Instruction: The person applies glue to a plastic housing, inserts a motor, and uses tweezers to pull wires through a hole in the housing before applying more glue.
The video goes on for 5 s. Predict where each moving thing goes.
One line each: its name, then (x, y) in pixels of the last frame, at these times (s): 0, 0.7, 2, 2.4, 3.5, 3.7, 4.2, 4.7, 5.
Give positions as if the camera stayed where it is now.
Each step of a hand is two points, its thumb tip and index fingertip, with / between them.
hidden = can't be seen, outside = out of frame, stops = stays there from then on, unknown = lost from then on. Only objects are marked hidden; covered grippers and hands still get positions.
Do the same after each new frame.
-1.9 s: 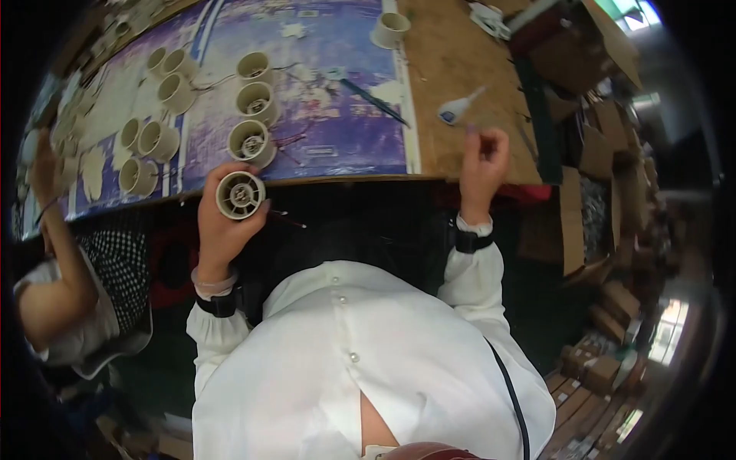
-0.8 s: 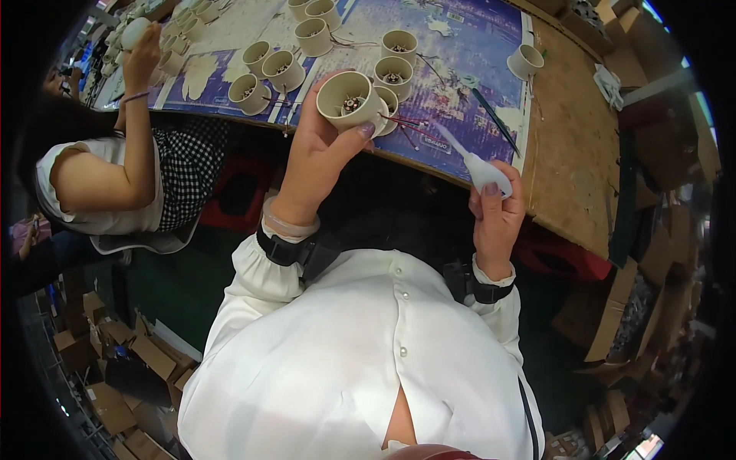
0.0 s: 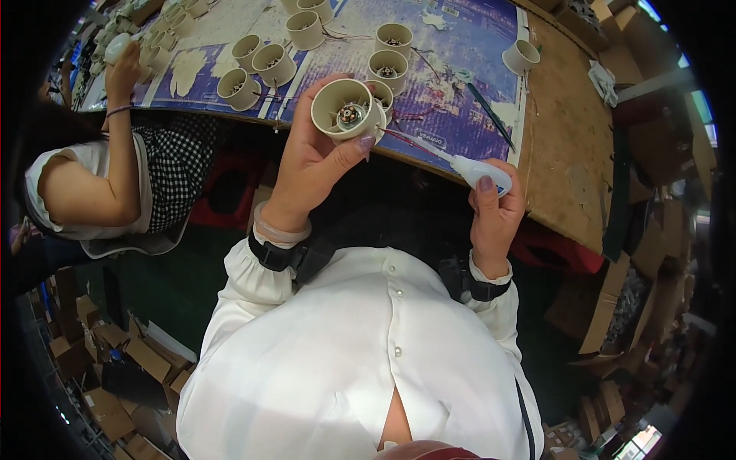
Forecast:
glue bottle with long nozzle: (480, 174) (500, 184) (514, 179) (515, 179) (522, 183) (521, 183) stops
cream plastic motor housing: (346, 112) (379, 140) hidden hidden (385, 149) stops
left hand: (370, 141)/(345, 78) (400, 173)/(382, 109) unknown
right hand: (483, 177)/(482, 162) (503, 180)/(504, 163) (517, 172)/(518, 156) (505, 186)/(519, 157) (500, 190)/(523, 159) unknown

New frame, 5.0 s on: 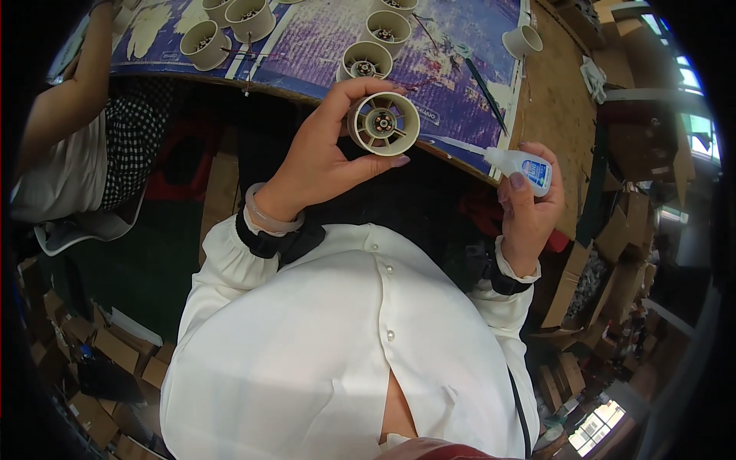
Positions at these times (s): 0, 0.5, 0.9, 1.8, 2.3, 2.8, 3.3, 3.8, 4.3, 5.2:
glue bottle with long nozzle: (520, 168) (534, 163) (530, 164) (510, 147) (496, 142) (495, 144) (499, 154) (505, 166) (506, 170) (509, 171)
cream plastic motor housing: (384, 123) (274, 69) (290, 26) (267, 2) stops
cream plastic motor housing: (365, 63) (365, 63) (365, 63) (369, 69) (371, 80) (376, 89) (381, 100) (381, 104) stops
left hand: (400, 164)/(391, 89) (292, 87)/(275, 39) (300, 47)/(295, 4) (367, 97)/(364, 43) (376, 118)/(360, 47) (382, 126)/(369, 55) (387, 135)/(382, 68) (386, 139)/(380, 73) (393, 144)/(382, 75) (396, 148)/(382, 78)
right hand: (513, 172)/(523, 147) (548, 167)/(534, 142) (543, 171)/(530, 144) (525, 150)/(509, 128) (511, 142)/(494, 123) (508, 146)/(493, 124) (506, 157)/(501, 136) (500, 170)/(511, 145) (498, 175)/(514, 150) (504, 176)/(516, 152)

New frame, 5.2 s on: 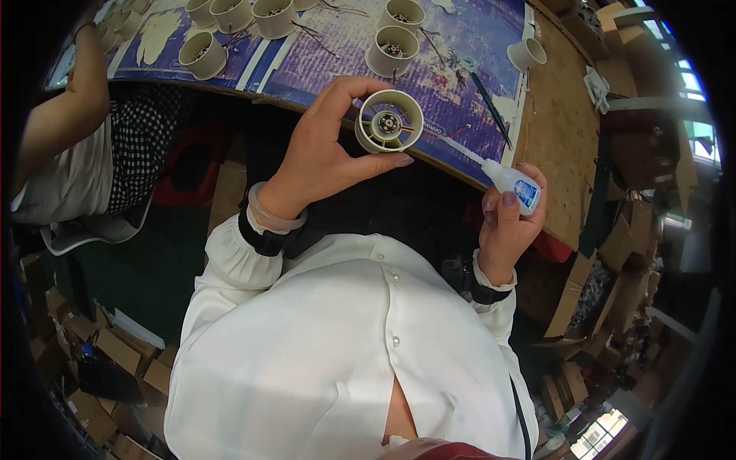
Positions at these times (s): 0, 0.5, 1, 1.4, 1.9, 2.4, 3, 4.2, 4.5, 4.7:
glue bottle with long nozzle: (512, 184) (518, 173) (520, 166) (518, 170) (513, 159) (513, 161) hidden hidden (513, 167) (513, 167)
cream plastic motor housing: (389, 122) (315, 74) (258, 44) stops
cream plastic motor housing: (393, 49) (393, 49) (393, 49) (398, 92) (395, 84) (395, 89) (404, 101) (401, 106) stops
left hand: (401, 161)/(388, 92) (329, 100)/(309, 45) (333, 63)/(315, 10) (397, 107)/(390, 49) (410, 129)/(399, 57) (412, 140)/(391, 58) (418, 145)/(400, 71) (412, 147)/(399, 80) stops
right hand: (507, 189)/(519, 165) (533, 178)/(516, 153) (541, 173)/(519, 147) (539, 178)/(519, 152) (534, 169)/(514, 143) (528, 168)/(513, 143) unknown

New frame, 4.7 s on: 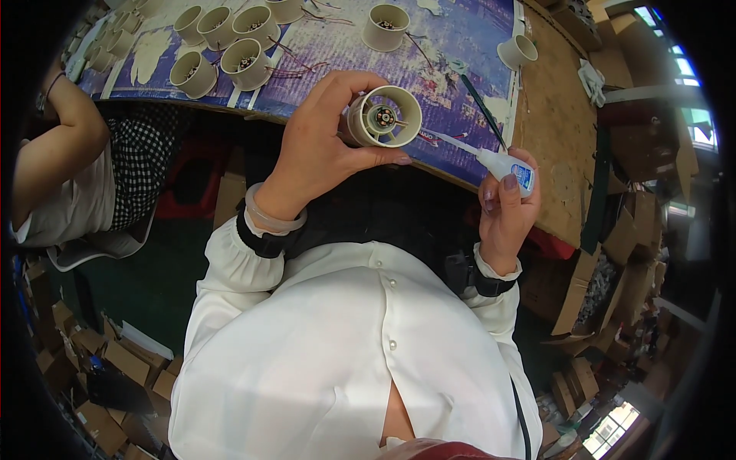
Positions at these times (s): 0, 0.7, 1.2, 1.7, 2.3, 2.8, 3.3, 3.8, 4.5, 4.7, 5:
cream plastic motor housing: (385, 117) (385, 120) (386, 120) (386, 122) (377, 113) (314, 47) (304, 34) stops
cream plastic motor housing: (386, 26) (386, 26) (386, 26) (386, 26) (386, 26) (386, 26) (392, 29) (395, 96) (388, 98) stops
left hand: (400, 156)/(384, 91) (399, 158)/(387, 91) (401, 159)/(386, 92) (402, 163)/(387, 95) (394, 154)/(377, 88) (322, 69)/(315, 21) (397, 46)/outside (393, 129)/(390, 45) (387, 134)/(382, 46) stops

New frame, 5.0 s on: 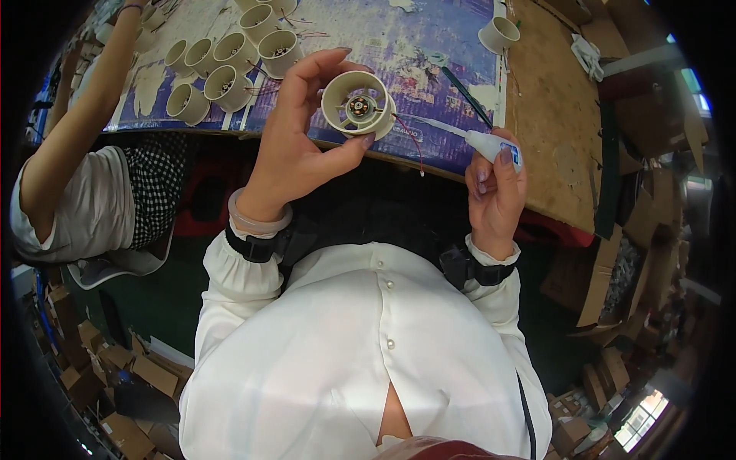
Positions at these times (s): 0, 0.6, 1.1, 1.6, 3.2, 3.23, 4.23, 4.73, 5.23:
glue bottle with long nozzle: (492, 147) (494, 150) (498, 155) (500, 157) (498, 152) (499, 151) (560, 125) (564, 111) (565, 110)
cream plastic motor housing: (357, 105) (366, 112) (364, 113) (364, 113) (342, 117) (334, 115) (279, 44) (251, 15) hidden
left hand: (359, 140)/(343, 54) (366, 145)/(352, 63) (366, 144)/(352, 67) (370, 146)/(354, 70) (347, 149)/(327, 78) (340, 148)/(320, 80) (286, 54)/(286, 23) (254, 25)/(254, 2) (247, 27)/outside
right hand: (507, 148)/(490, 128) (504, 153)/(492, 130) (498, 156)/(497, 133) (495, 161)/(501, 136) (519, 153)/(493, 134) (521, 153)/(495, 133) (565, 134)/(565, 114) (564, 113)/(568, 101) (554, 112)/(568, 102)

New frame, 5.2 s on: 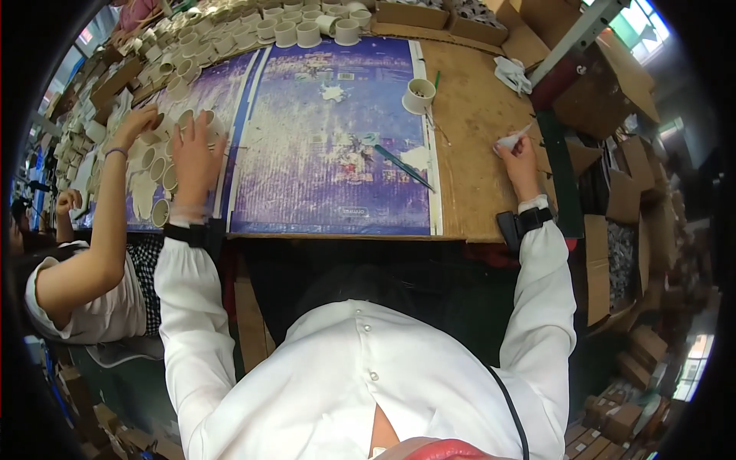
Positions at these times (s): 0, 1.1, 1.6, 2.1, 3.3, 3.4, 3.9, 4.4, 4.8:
bunch of cream plastic housings: (305, 25) (289, 37) (308, 46) (338, 47) (365, 64) stops
cream plastic motor housing: hidden hidden hidden hidden hidden (284, 93) (284, 93) (284, 125) (317, 123)
left hand: (223, 137)/(208, 110) (199, 33)/(183, 51) (259, 21)/(259, 31) (304, 24)/(301, 37) (315, 77)/(302, 41) (303, 73)/(294, 41) (332, 55)/(308, 51) (290, 27)/(289, 37) (261, 46)/(264, 55)
right hand: (498, 148)/(509, 133) (481, 219)/(487, 208) (478, 216)/(479, 207) (475, 208)/(476, 201) (478, 209)/(480, 202) (481, 204)/(485, 191) (430, 186)/(428, 164) (287, 136)/(280, 105) (332, 147)/(324, 110)

